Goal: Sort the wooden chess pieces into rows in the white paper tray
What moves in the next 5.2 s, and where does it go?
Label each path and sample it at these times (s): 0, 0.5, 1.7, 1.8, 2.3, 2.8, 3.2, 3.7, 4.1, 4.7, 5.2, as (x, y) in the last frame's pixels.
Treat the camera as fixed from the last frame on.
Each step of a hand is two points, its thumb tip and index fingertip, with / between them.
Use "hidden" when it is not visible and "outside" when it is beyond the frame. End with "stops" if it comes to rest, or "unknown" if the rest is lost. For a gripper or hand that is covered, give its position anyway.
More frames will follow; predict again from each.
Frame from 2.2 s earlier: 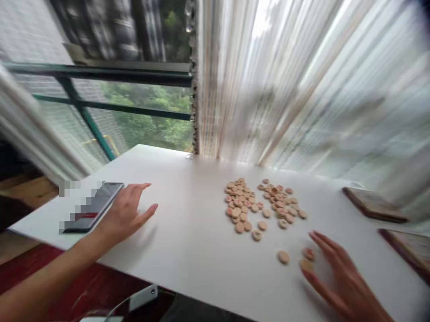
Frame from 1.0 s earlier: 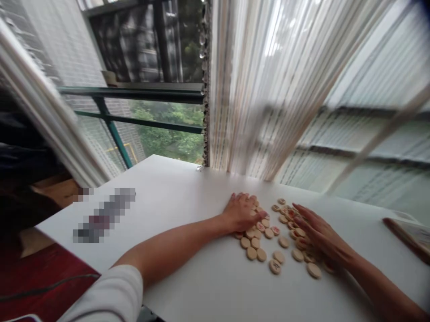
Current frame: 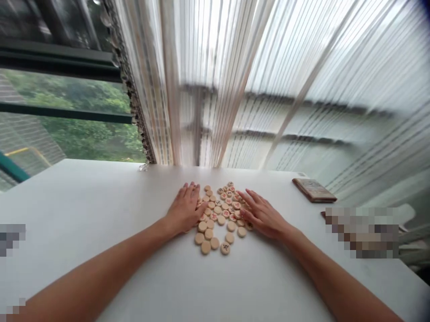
pile of round wooden chess pieces: (222, 215) (220, 216) (224, 214) (223, 214) (223, 216) (225, 218) (219, 219) (220, 221) (218, 228) (222, 223) (217, 223)
left hand: (205, 202)/(198, 186) (220, 220)/(218, 195) (211, 210)/(206, 191) (209, 209)/(206, 191) (219, 225)/(220, 205) (226, 232)/(223, 207) (205, 199)/(202, 188) (212, 201)/(209, 186) (210, 201)/(209, 186) (208, 255)/(205, 207) (227, 273)/(207, 213)
right hand: (240, 209)/(238, 193) (225, 233)/(218, 207) (240, 211)/(240, 192) (241, 209)/(243, 192) (232, 226)/(228, 201) (234, 221)/(232, 198) (244, 204)/(245, 189) (217, 193)/(218, 179) (208, 210)/(203, 191) (246, 274)/(240, 214) (225, 268)/(224, 213)

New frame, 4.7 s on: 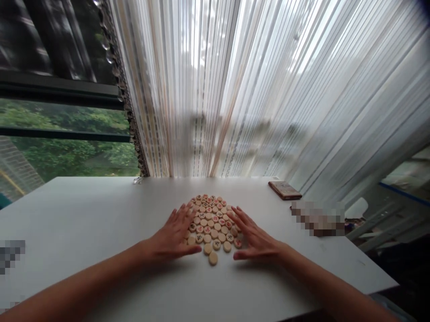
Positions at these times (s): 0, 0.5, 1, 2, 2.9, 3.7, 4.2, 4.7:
pile of round wooden chess pieces: (212, 224) (208, 224) (207, 218) (206, 223) (207, 219) (205, 207) (203, 203) (203, 202)
left hand: (202, 250)/(197, 212) (218, 263)/(200, 217) (213, 247)/(196, 210) (203, 207)/(202, 195) (209, 250)/(197, 213) (208, 229)/(196, 202) (208, 223)/(195, 197) (196, 233)/(201, 231)
right hand: (233, 263)/(227, 215) (216, 261)/(214, 215) (215, 229)/(216, 201) (210, 206)/(210, 191) (215, 248)/(213, 210) (210, 229)/(211, 201) (209, 222)/(210, 197) (251, 224)/(251, 202)

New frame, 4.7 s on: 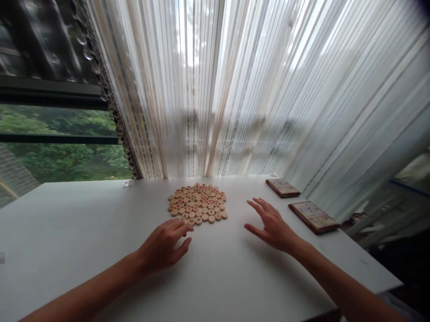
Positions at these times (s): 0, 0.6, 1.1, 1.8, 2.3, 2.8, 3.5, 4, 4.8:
printed box lid with brown edges: (313, 216) (311, 214) (288, 226) (216, 259) (217, 251) (277, 234) (321, 222) (324, 224) (311, 222)
left hand: (188, 238)/(193, 236) (205, 253)/(200, 263) (203, 257)/(199, 266) (187, 228)/(189, 240) (187, 227)/(189, 238) (196, 252)/(201, 244) (200, 241)/(201, 241) (199, 241)/(202, 240) (196, 247)/(203, 242)
right hand: (246, 225)/(247, 202) (304, 219)/(322, 206) (284, 229)/(294, 213) (214, 281)/(218, 232) (214, 277)/(223, 226) unknown

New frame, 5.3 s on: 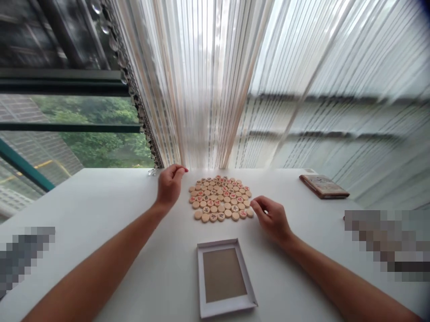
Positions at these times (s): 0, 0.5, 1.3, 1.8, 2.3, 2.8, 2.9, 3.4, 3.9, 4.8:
wooden chess piece with black character: hidden hidden hidden hidden hidden hidden hidden (219, 184) (220, 209) (219, 218)
left hand: (182, 169)/(188, 173) (192, 159)/(194, 163) (193, 188)/(188, 198) (195, 190)/(187, 201) (198, 192)/(192, 202) (199, 194)/(194, 203) (199, 194)/(194, 203) (198, 194)/(194, 203) (204, 196)/(205, 200) (221, 220)/(220, 218)
right hand: (252, 202)/(253, 211) (250, 205)/(254, 217) (254, 180)/(258, 192) (249, 184)/(259, 197) (233, 184)/(231, 186) (221, 184)/(218, 183) (220, 184)/(218, 184) (219, 184)/(221, 183) (220, 209)/(221, 207) (219, 220)/(221, 216)

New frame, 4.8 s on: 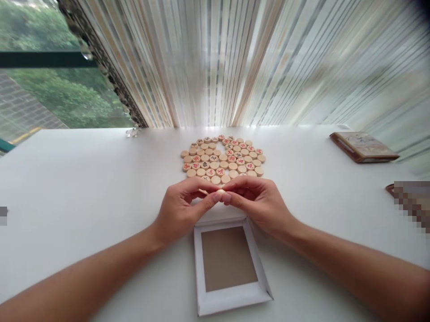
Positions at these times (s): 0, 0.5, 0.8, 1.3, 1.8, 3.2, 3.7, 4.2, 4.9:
wooden chess piece with black character: (221, 194) (222, 196) (220, 191) (221, 193) (225, 202) (226, 202) (224, 198) (225, 198) (221, 195)
left hand: (223, 196)/(222, 192) (222, 200)/(224, 193) (223, 196)/(222, 186) (224, 204)/(222, 187) (227, 211)/(230, 198) (223, 207)/(229, 196) (225, 207)/(228, 192) (224, 205)/(225, 194) (223, 203)/(221, 190)
right hand: (221, 199)/(223, 191) (224, 198)/(224, 192) (224, 194)/(219, 185) (219, 204)/(220, 191) (219, 210)/(228, 201) (216, 216)/(225, 206) (220, 201)/(216, 200) (218, 209)/(214, 198) (224, 202)/(223, 192)

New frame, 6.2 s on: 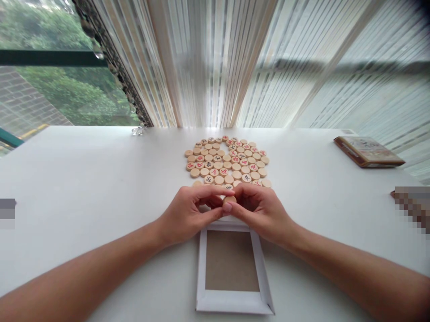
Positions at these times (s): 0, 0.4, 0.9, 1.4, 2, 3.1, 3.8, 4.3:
wooden chess piece with black character: (229, 202) (229, 201) (230, 203) (229, 202) (229, 201) (208, 237) (206, 235) (205, 235)
left hand: (231, 211)/(236, 198) (230, 213)/(235, 194) (229, 211)/(235, 195) (230, 213)/(235, 194) (224, 205)/(228, 203) (214, 197)/(216, 196) stops
right hand: (220, 208)/(228, 209) (232, 197)/(233, 208) (221, 210)/(233, 211) (224, 205)/(233, 210) (227, 205)/(225, 196) (212, 240)/(205, 237) (212, 241)/(207, 242) (213, 242)/(208, 243)

